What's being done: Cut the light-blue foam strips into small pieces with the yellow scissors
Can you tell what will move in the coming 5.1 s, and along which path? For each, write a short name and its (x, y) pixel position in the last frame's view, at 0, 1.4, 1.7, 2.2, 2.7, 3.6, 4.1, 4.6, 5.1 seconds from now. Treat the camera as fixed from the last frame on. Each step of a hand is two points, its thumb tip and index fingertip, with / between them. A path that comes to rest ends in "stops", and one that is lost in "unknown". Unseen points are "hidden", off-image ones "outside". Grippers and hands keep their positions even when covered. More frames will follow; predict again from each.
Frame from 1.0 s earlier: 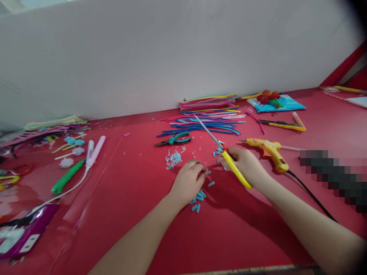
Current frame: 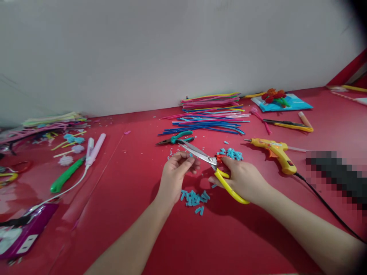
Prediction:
yellow-handled scissors: (213, 161) (210, 164) (210, 164) (215, 157) (216, 158) (222, 153) (209, 162) (207, 165) (207, 165)
small light-blue piece: (192, 155) (183, 151) (183, 150) (199, 161) (210, 173) (203, 164) (185, 154) (182, 150) (182, 151)
left hand: (173, 159)/(172, 159) (166, 156)/(168, 156) (165, 156)/(167, 156) (179, 164)/(180, 165) (188, 172)/(188, 175) (184, 168)/(184, 170) (165, 158)/(164, 157) stops
right hand: (196, 175)/(205, 169) (196, 176)/(207, 174) (195, 176)/(207, 174) (193, 169)/(199, 172) (195, 173)/(197, 173) (198, 165)/(205, 168) (193, 176)/(204, 173) stops

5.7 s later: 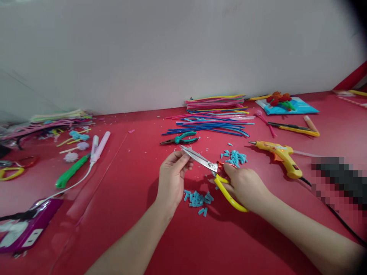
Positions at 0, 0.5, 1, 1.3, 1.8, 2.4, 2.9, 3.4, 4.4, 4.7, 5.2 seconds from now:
yellow-handled scissors: (212, 167) (224, 156) (222, 163) (220, 163) (213, 165) (213, 166) (213, 166) (214, 164) (226, 161) (225, 159) (216, 162)
small light-blue piece: (188, 151) (211, 165) (217, 174) (213, 173) (189, 152) (188, 151) (188, 151) (188, 151) (217, 176) (217, 173) (193, 155)
left hand: (169, 156)/(169, 154) (190, 169)/(193, 171) (198, 178)/(199, 179) (195, 175)/(196, 177) (171, 157)/(171, 155) (170, 157)/(170, 157) (170, 157)/(171, 156) (170, 156)/(171, 154) (187, 168)/(189, 177) (197, 176)/(198, 176) (175, 158)/(175, 158)
right hand: (198, 178)/(208, 177) (197, 169)/(199, 171) (199, 175)/(205, 176) (197, 176)/(206, 177) (197, 180)/(205, 175) (198, 179)/(208, 176) (198, 179)/(208, 178) (200, 178)/(211, 177) (202, 175)/(202, 174) (200, 173)/(203, 174) (196, 178)/(206, 172)

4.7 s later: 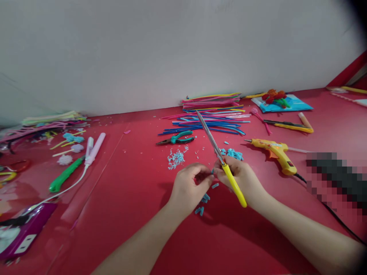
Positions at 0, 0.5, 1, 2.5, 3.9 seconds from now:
yellow-handled scissors: (220, 157) (211, 161) (208, 164) (208, 164) (222, 153)
small light-blue piece: (213, 172) (188, 154) (183, 151) (181, 150) (207, 166)
left hand: (193, 176)/(193, 176) (170, 158)/(170, 158) (165, 158)/(166, 156) (163, 157)/(163, 156) (184, 169)/(186, 169)

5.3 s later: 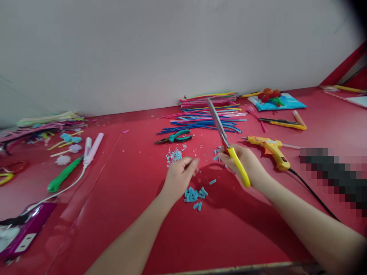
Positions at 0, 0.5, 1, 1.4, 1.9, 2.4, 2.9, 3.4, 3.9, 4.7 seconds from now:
yellow-handled scissors: (226, 142) (229, 141) (231, 140) (216, 154) (214, 154) (212, 154) (204, 161) (203, 163) (202, 163) (215, 147)
small light-blue piece: (213, 182) (213, 182) (213, 182) (211, 178) (209, 173) (187, 153) (181, 148) (181, 146) (181, 146) (208, 166)
left hand: (177, 161)/(177, 172) (176, 160)/(178, 158) (185, 175)/(188, 175) (190, 179)/(194, 181) (189, 170)/(190, 172) (167, 156)/(168, 156) (160, 153)/(161, 154) (160, 152)/(160, 155) (160, 153)/(160, 155) (188, 166)/(189, 170)
right hand: (201, 156)/(203, 157) (212, 151)/(215, 152) (211, 151)/(215, 155) (203, 164)/(207, 165) (197, 172)/(198, 173) (194, 175)/(202, 175) (190, 180)/(203, 184) (188, 181)/(202, 185) (187, 180)/(203, 185) (189, 166)/(192, 167)

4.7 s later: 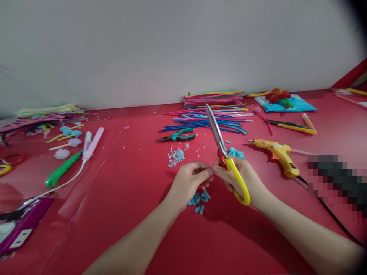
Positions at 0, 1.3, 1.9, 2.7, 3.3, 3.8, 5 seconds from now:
yellow-handled scissors: (222, 150) (229, 145) (222, 158) (210, 165) (209, 165) (209, 165) (220, 152)
small light-blue piece: (213, 170) (212, 171) (201, 158) (185, 149) (183, 147) (183, 147) (210, 168)
left hand: (193, 169)/(193, 173) (191, 172)/(190, 177) (181, 162)/(181, 161) (169, 157)/(168, 155) (166, 155)/(165, 154) (166, 154)/(166, 152) (193, 171)/(192, 173)
right hand: (194, 169)/(196, 170) (200, 164)/(209, 177) (200, 173)/(210, 171) (194, 179)/(207, 175) (195, 178)/(205, 175) (196, 179)/(206, 177) (193, 168)/(196, 169)

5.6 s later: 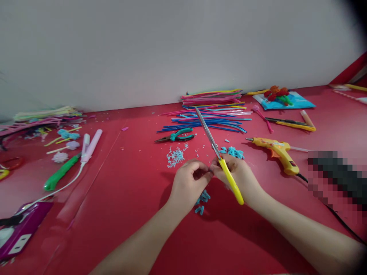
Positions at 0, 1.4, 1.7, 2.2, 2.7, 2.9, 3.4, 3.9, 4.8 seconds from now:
yellow-handled scissors: (217, 152) (210, 163) (210, 164) (210, 165) (211, 162) (215, 156) (221, 148) (215, 153) (217, 152)
small light-blue piece: (210, 170) (181, 149) (182, 148) (182, 149) (184, 151) (198, 158) (211, 172) stops
left hand: (191, 173)/(191, 173) (163, 156)/(164, 156) (163, 155)/(163, 156) (164, 155)/(164, 155) (165, 156)/(166, 153) (180, 164)/(180, 164) (191, 174)/(191, 176) (190, 172)/(191, 175) (187, 172)/(188, 171)
right hand: (193, 169)/(197, 171) (196, 178)/(205, 174) (195, 178)/(206, 175) (196, 179)/(206, 176) (196, 176)/(207, 177) (191, 169)/(196, 171) (198, 166)/(204, 167) (194, 171)/(200, 171) (195, 169)/(201, 172)

